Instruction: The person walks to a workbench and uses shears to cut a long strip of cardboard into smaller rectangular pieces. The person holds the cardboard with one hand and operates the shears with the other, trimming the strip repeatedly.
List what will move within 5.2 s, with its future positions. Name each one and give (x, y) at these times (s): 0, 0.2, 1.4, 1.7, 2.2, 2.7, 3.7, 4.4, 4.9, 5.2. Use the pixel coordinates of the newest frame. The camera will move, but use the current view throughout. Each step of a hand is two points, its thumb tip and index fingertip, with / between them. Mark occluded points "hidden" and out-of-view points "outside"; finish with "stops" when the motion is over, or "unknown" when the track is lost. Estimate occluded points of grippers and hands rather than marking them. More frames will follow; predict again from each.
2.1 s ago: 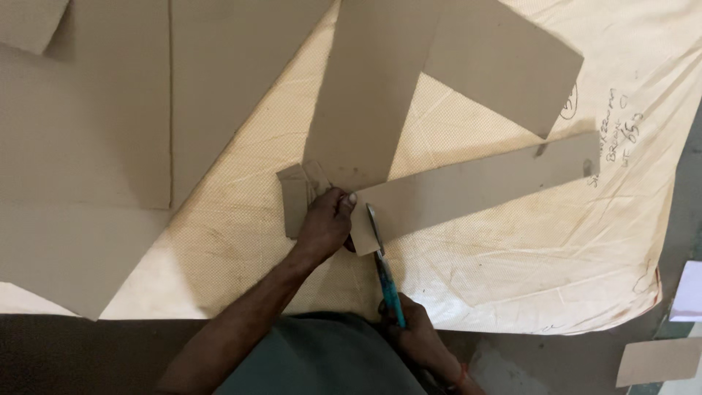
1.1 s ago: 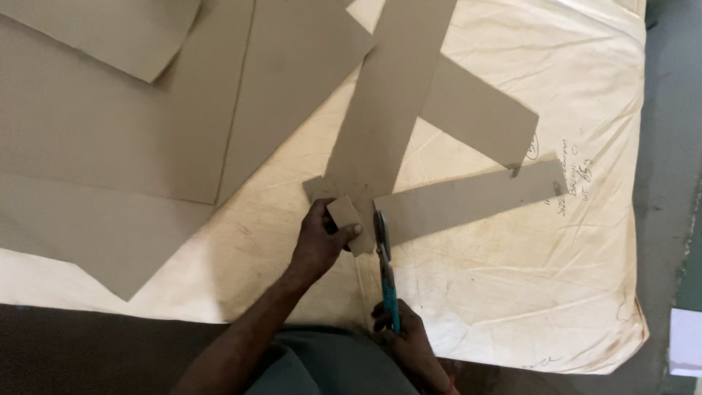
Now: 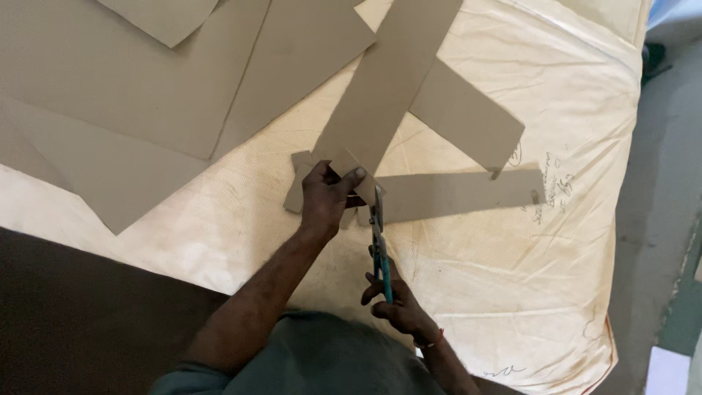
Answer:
teal-handled shears: (380, 241) (377, 238) (367, 240) (369, 238) (372, 232) (379, 228) (374, 249) (365, 240) (372, 233) (374, 228)
small cardboard piece: (356, 177) (355, 174) (352, 190) (353, 192) (361, 185) (291, 162) (234, 179) stops
small cardboard piece: hidden hidden hidden hidden hidden hidden hidden (273, 190) (352, 162) (358, 167)
left hand: (361, 170)/(351, 162) (360, 168)/(351, 163) (357, 185)/(346, 179) (361, 189)/(352, 183) (375, 177)/(366, 169) (315, 163)/(301, 156) (314, 186)/(292, 156) (286, 189)/(275, 180) (354, 160)/(353, 163) (361, 166)/(359, 167)
right hand: (375, 309)/(367, 304) (374, 305)/(362, 290) (359, 277)/(354, 248) (354, 265)/(353, 252) (352, 260)/(351, 246) (348, 255)/(350, 241) (350, 298)/(348, 273) (356, 298)/(351, 267) (362, 289)/(359, 251) (365, 292)/(351, 259)

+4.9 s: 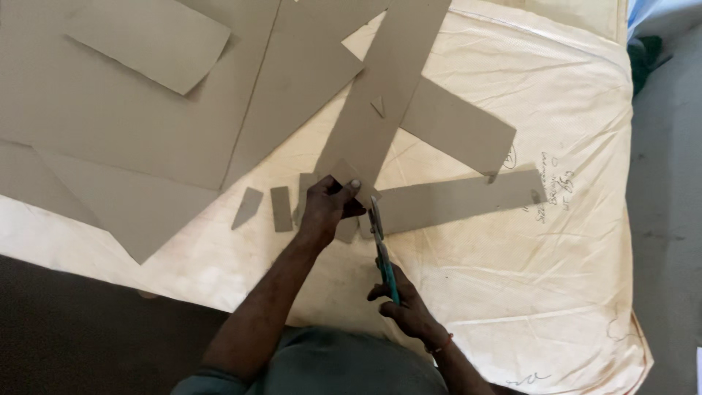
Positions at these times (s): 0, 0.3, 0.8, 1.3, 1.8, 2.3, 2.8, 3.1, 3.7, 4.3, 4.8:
teal-handled shears: (382, 249) (383, 244) (384, 248) (382, 242) (380, 248) (384, 247) (370, 258) (370, 256) (367, 248) (363, 244) (362, 242)
small cardboard piece: (353, 182) (360, 187) (359, 187) (364, 187) (366, 200) (259, 192) (250, 199) stops
small cardboard piece: (281, 208) (281, 208) (281, 208) (281, 208) (281, 208) (281, 208) (281, 208) (284, 200) (328, 186) (345, 182) (348, 185)
left hand: (357, 180)/(357, 183) (364, 185)/(363, 187) (367, 188)/(369, 188) (370, 190)/(372, 191) (375, 208)/(377, 207) (281, 197)/(264, 195) (300, 206)/(270, 190) (300, 205)/(280, 197) (339, 183)/(342, 187) (353, 186)/(353, 190) (358, 189)/(361, 190)
right hand: (376, 305)/(371, 268) (379, 308)/(363, 275) (380, 306)/(363, 286) (366, 276)/(367, 258) (365, 274)/(365, 258) (369, 299)/(361, 282) (366, 316)/(360, 277) (367, 316)/(366, 275) (357, 305)/(349, 297) (349, 304)/(337, 293) (342, 271)/(343, 258)

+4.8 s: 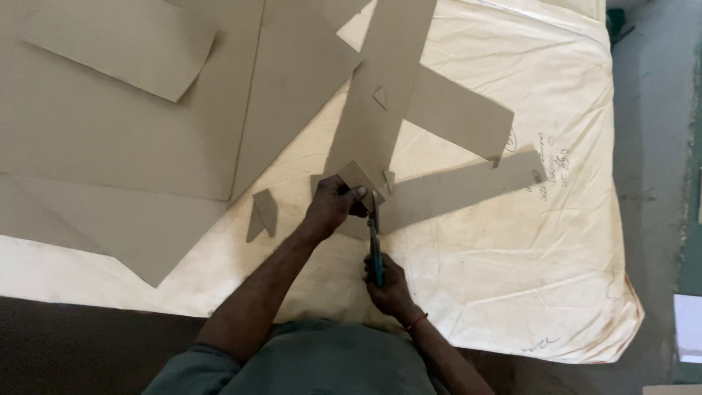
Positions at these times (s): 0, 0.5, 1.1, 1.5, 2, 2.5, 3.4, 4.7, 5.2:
teal-handled shears: (375, 239) (375, 243) (384, 244) (386, 246) (398, 240) (368, 235) (366, 239) (373, 238) (374, 242)
small cardboard piece: (360, 184) (365, 195) (289, 184) (262, 200) (262, 200) (262, 200) (262, 200) hidden hidden
small cardboard piece: hidden hidden (324, 198) (324, 198) (325, 198) (346, 175) (351, 180) (297, 178) (258, 199)
left hand: (367, 186)/(369, 187) (373, 197)/(377, 195) (303, 193)/(292, 191) (329, 208)/(306, 189) (334, 203)/(326, 196) (351, 169)/(351, 172) (355, 179)/(358, 178) (312, 185)/(300, 182) (337, 199)/(314, 179)
right hand: (359, 271)/(358, 257) (359, 280)/(360, 241) (364, 291)/(356, 272) (369, 299)/(362, 288) (375, 290)/(371, 270) (357, 290)/(352, 284) (355, 279)/(349, 241) (350, 277)/(346, 268) (361, 291)/(355, 271)

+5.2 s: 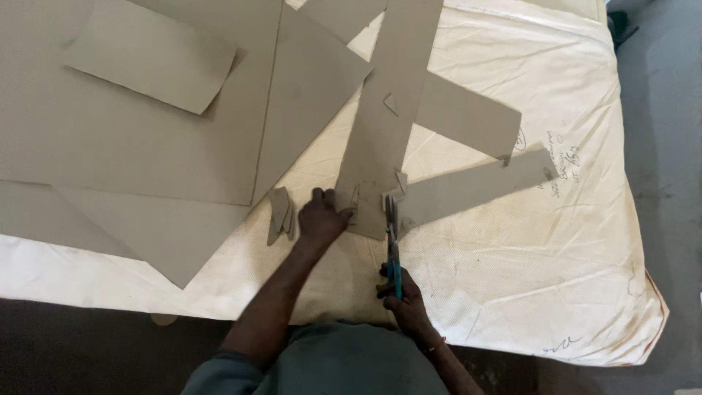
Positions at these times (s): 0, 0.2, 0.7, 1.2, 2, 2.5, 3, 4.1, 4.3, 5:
teal-handled shears: (393, 247) (395, 250) (382, 242) (381, 243) (377, 242) (376, 241) (376, 236) (389, 256) (386, 250) (373, 240)
small cardboard piece: (346, 203) (340, 200) (350, 182) (364, 183) (363, 192) (366, 197) (362, 197) (272, 208) stops
small cardboard piece: hidden hidden hidden hidden hidden hidden hidden (336, 198) (345, 198) (354, 183)
left hand: (355, 206)/(332, 187) (349, 204)/(333, 183) (357, 177)/(361, 183) (367, 182)/(368, 186) (370, 192)/(372, 195) (375, 196)/(379, 194) (375, 192)/(381, 190) (342, 196)/(329, 184) (350, 183)/(344, 188) (358, 181)/(361, 182)
right hand: (383, 296)/(375, 277) (386, 300)/(381, 260) (373, 296)/(368, 290) (375, 297)/(365, 284) (367, 279)/(364, 248) (361, 265)/(363, 257) (352, 261)/(356, 254) (380, 304)/(373, 277) (380, 305)/(371, 276) (362, 298)/(352, 282)

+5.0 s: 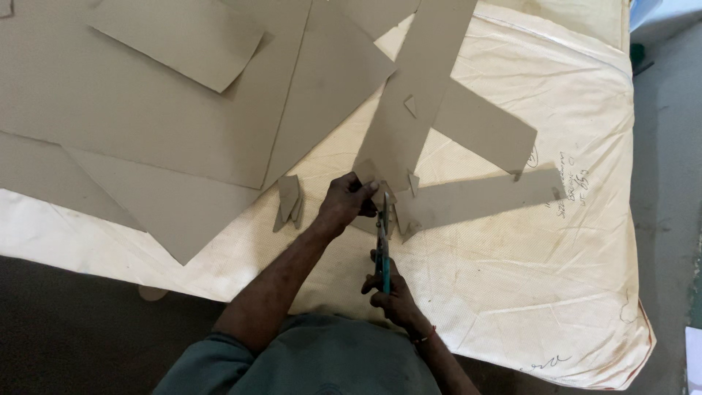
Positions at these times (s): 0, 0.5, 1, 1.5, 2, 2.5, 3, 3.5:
teal-handled shears: (384, 241) (384, 239) (378, 246) (377, 235) (400, 241) (398, 244) (384, 243) (83, 295)
small cardboard piece: (373, 182) (377, 186) (370, 199) (358, 197) (289, 190) (280, 190) (233, 253) (52, 327)
left hand: (378, 180)/(379, 182) (383, 184)/(383, 187) (377, 200)/(377, 200) (372, 196)/(366, 200) (309, 195)/(274, 167) (295, 188)/(284, 165) (218, 244)/(219, 195) (30, 325)/(39, 292)
right hand: (367, 298)/(358, 281) (363, 270)/(364, 252) (361, 282)/(361, 247) (358, 270)/(359, 261) (377, 283)/(370, 283) (375, 284)/(366, 282) (360, 289)/(353, 283) (101, 350)/(95, 319)

